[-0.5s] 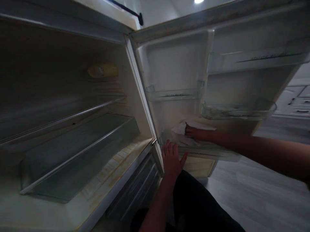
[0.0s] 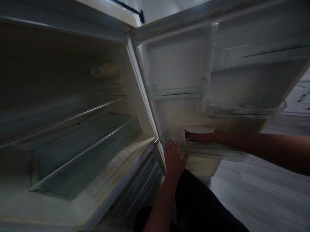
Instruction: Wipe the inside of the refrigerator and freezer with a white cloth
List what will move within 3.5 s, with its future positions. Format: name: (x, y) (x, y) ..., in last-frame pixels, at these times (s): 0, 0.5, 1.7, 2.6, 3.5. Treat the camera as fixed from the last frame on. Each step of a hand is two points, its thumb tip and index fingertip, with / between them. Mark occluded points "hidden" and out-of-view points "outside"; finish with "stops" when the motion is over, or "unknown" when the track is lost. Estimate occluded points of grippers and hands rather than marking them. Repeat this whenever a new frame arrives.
white cloth: (189, 136) hidden hidden (167, 141) (237, 128)
left hand: (187, 151)/(179, 143) (188, 150)/(181, 140) (181, 158)/(174, 144) (160, 157)/(157, 155) (182, 143)/(183, 138)

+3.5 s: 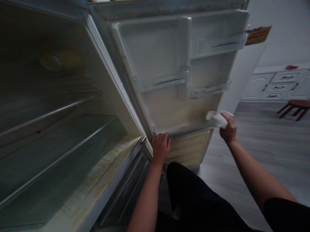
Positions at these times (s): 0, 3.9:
white cloth: (217, 119) (173, 170)
left hand: (169, 139)/(169, 134) outside
right hand: (219, 123)/(218, 117) (173, 159)/(171, 161)

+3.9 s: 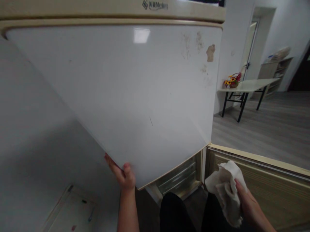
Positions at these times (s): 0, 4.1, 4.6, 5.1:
white cloth: (227, 190) hidden (167, 188) (191, 168)
white refrigerator door with shelves: (138, 93) (157, 125) stops
white plastic freezer drawer: (177, 175) (188, 184) (188, 180) (183, 182)
left hand: (128, 164)/(108, 156) (180, 207)/(176, 200) (180, 209)/(177, 196) (180, 208)/(178, 198)

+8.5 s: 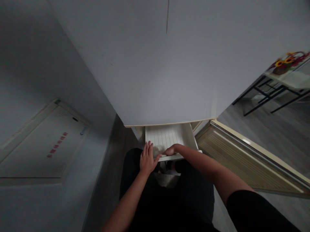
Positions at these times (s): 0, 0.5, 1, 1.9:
white cloth: hidden (182, 148) (174, 152) (157, 160)
left hand: (158, 154)/(152, 144) (158, 153)/(154, 145) (157, 154)/(154, 146) (138, 151)/(139, 146)

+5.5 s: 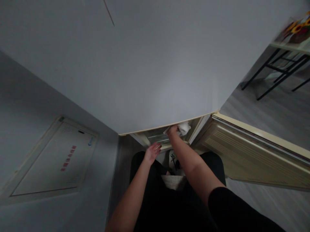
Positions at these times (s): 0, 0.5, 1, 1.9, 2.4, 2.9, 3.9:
white cloth: hidden hidden (187, 130) (187, 151) (197, 146) (158, 144) (158, 143)
white plastic freezer drawer: hidden hidden hidden (171, 139) (173, 147) stops
left hand: (156, 145)/(157, 142) (165, 156)/(167, 157) (167, 153)/(168, 153) (172, 141)/(172, 143) (180, 164)/(178, 165) (171, 159)/(166, 156) (175, 163)/(174, 163)

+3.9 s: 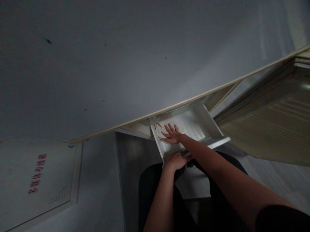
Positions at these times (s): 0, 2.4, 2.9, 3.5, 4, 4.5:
white cloth: (163, 131) hidden hidden (183, 148) (210, 120) (201, 111)
white plastic freezer drawer: (186, 132) hidden hidden (184, 132) (180, 132) (180, 134)

